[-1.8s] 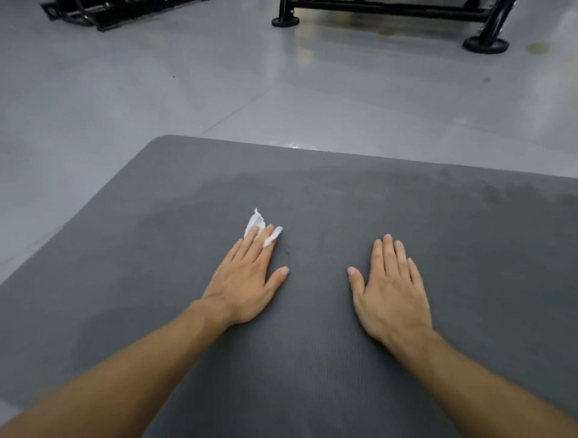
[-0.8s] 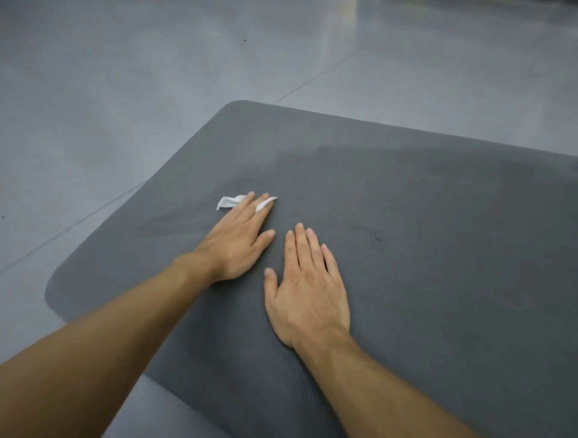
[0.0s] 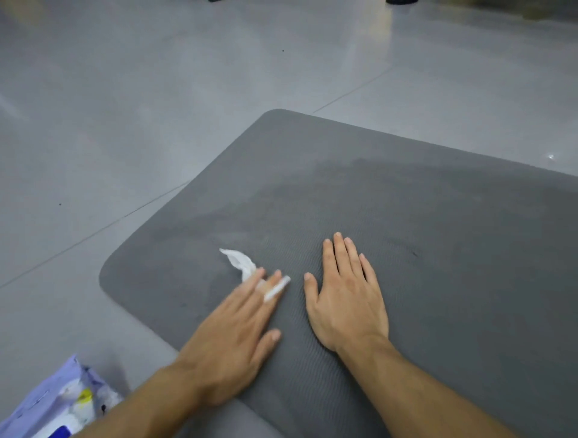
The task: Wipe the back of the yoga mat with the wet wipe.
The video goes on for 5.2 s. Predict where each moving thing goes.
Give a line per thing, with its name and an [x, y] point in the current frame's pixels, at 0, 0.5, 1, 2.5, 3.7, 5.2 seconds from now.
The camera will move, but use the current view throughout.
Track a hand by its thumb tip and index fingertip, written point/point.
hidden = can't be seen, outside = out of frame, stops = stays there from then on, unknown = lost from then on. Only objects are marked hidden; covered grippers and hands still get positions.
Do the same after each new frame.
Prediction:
white wet wipe: [250, 272] [211, 217] [258, 307] [570, 301] outside outside
left hand: [279, 330]/[285, 281] [223, 232]/[211, 208] [257, 375]/[275, 319] outside outside outside
right hand: [310, 272]/[331, 237] [311, 270]/[331, 235] [312, 270]/[331, 236] outside outside outside

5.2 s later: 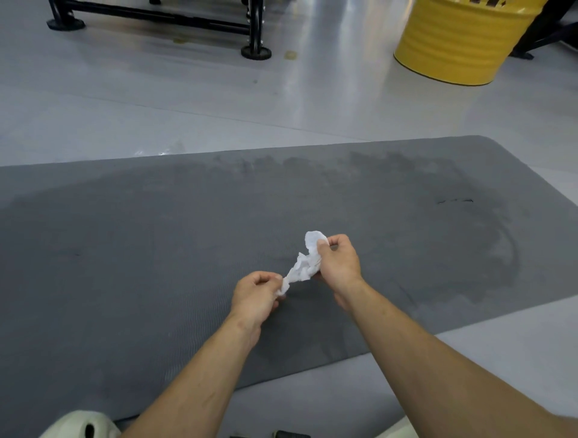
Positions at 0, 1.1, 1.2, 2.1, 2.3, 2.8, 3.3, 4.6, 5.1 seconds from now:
white wet wipe: [305, 263] [306, 310] [310, 306] [323, 289] [324, 281] [321, 275] [312, 273] [296, 285] [234, 293]
gray yoga mat: [235, 257] [235, 257] [235, 257] [248, 246] [250, 244] [244, 237] [252, 232] [234, 237] [214, 247]
left hand: [279, 278]/[283, 280] [283, 324]/[284, 299] [285, 347]/[281, 299] [230, 349]/[264, 304] [212, 338]/[259, 291] [179, 328]/[251, 286] [182, 313]/[232, 287] [108, 318]/[167, 302] unknown
right hand: [321, 242]/[320, 246] [316, 367]/[304, 313] [319, 382]/[301, 312] [306, 319]/[307, 307] [306, 312]/[308, 306] [305, 307]/[304, 293] [308, 316]/[295, 290] [295, 319]/[284, 302] [237, 345]/[232, 322]

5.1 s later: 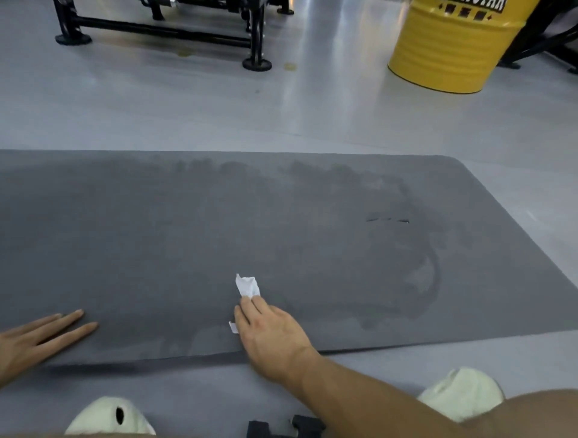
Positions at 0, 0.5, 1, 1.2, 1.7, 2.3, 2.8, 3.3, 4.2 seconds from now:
white wet wipe: [247, 288] [240, 295] [216, 300] [204, 303] [173, 307] [219, 300] [272, 290] [324, 254] [314, 228]
gray yoga mat: [226, 246] [213, 250] [193, 253] [176, 257] [165, 261] [183, 256] [204, 251] [214, 220] [214, 220]
right hand: [252, 337]/[245, 316] [241, 340]/[242, 325] [215, 350]/[208, 333] [204, 353]/[196, 338] [167, 356]/[172, 329] [227, 344]/[224, 323] [271, 346]/[278, 298] [306, 295]/[315, 259] [313, 258]/[316, 226]

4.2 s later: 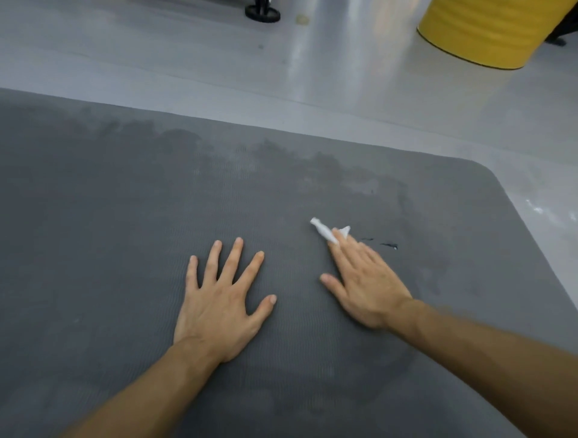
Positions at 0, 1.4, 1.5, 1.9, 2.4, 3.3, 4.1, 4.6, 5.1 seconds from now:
white wet wipe: [328, 232] [243, 149] [239, 157] [346, 156] [191, 152] [200, 151] [246, 133] [307, 149] [196, 125]
left hand: [273, 294]/[259, 248] [272, 298]/[257, 256] [272, 295]/[256, 253] [273, 297]/[255, 254] [272, 300]/[254, 261] [274, 300]/[256, 257] [275, 307]/[257, 262] [250, 268]/[238, 232] [214, 200]/[185, 170]
right hand: [324, 273]/[330, 229] [229, 172]/[249, 153] [234, 183]/[249, 161] [326, 166]/[352, 161] [182, 174]/[203, 157] [198, 175]/[204, 151] [219, 147]/[246, 140] [295, 161]/[312, 149] [187, 145]/[206, 134]

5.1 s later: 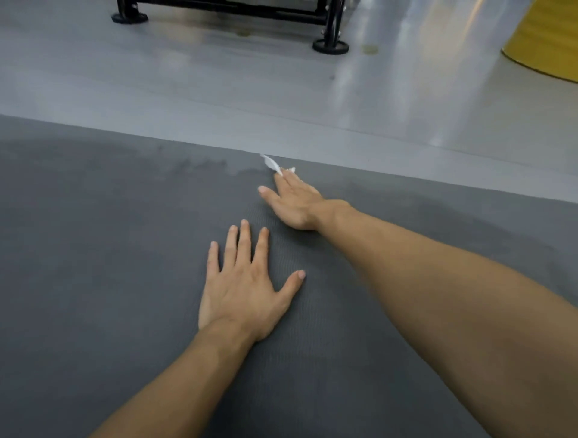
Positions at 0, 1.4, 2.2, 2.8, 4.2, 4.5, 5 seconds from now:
white wet wipe: [275, 165] [412, 209] [505, 265] [357, 298] [482, 257] [369, 321] [536, 255]
left hand: [301, 266]/[263, 222] [299, 269]/[271, 229] [298, 346]/[275, 286] stops
right hand: [264, 189]/[282, 175] [395, 230]/[416, 215] [491, 301]/[495, 273] [357, 375]/[356, 296] [467, 294]/[480, 263] [362, 413]/[355, 332] [523, 290]/[532, 278]

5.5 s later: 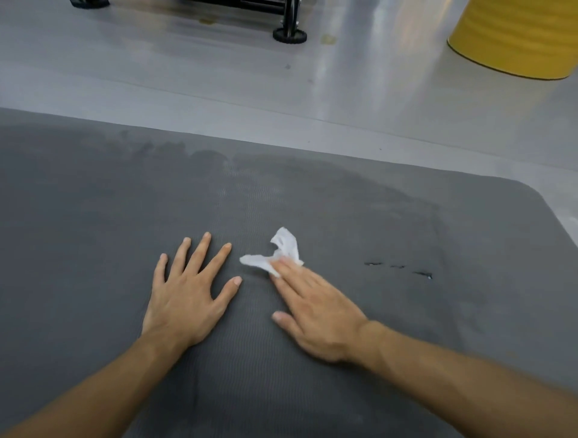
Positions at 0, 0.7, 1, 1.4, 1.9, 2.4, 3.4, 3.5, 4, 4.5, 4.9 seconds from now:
white wet wipe: [280, 254] [361, 230] [255, 331] [417, 290] [275, 416] [343, 382] [376, 360] [415, 348] [347, 395] [456, 349] [388, 404]
left hand: [234, 277]/[225, 240] [234, 277]/[231, 245] [229, 287]/[227, 254] [241, 314]/[238, 277] [260, 337]/[254, 295] [276, 366]/[274, 316] [332, 374]/[339, 329] [330, 377]/[336, 330] [324, 381]/[333, 333] [320, 382]/[329, 333] [320, 388]/[329, 336]
right hand: [277, 311]/[274, 265] [347, 272]/[351, 237] [269, 409]/[270, 348] [404, 332]/[431, 306] outside/[294, 427] outside/[326, 390] [348, 437]/[365, 369] [379, 404]/[410, 356] outside/[340, 405] [407, 387]/[460, 367] outside/[374, 411]

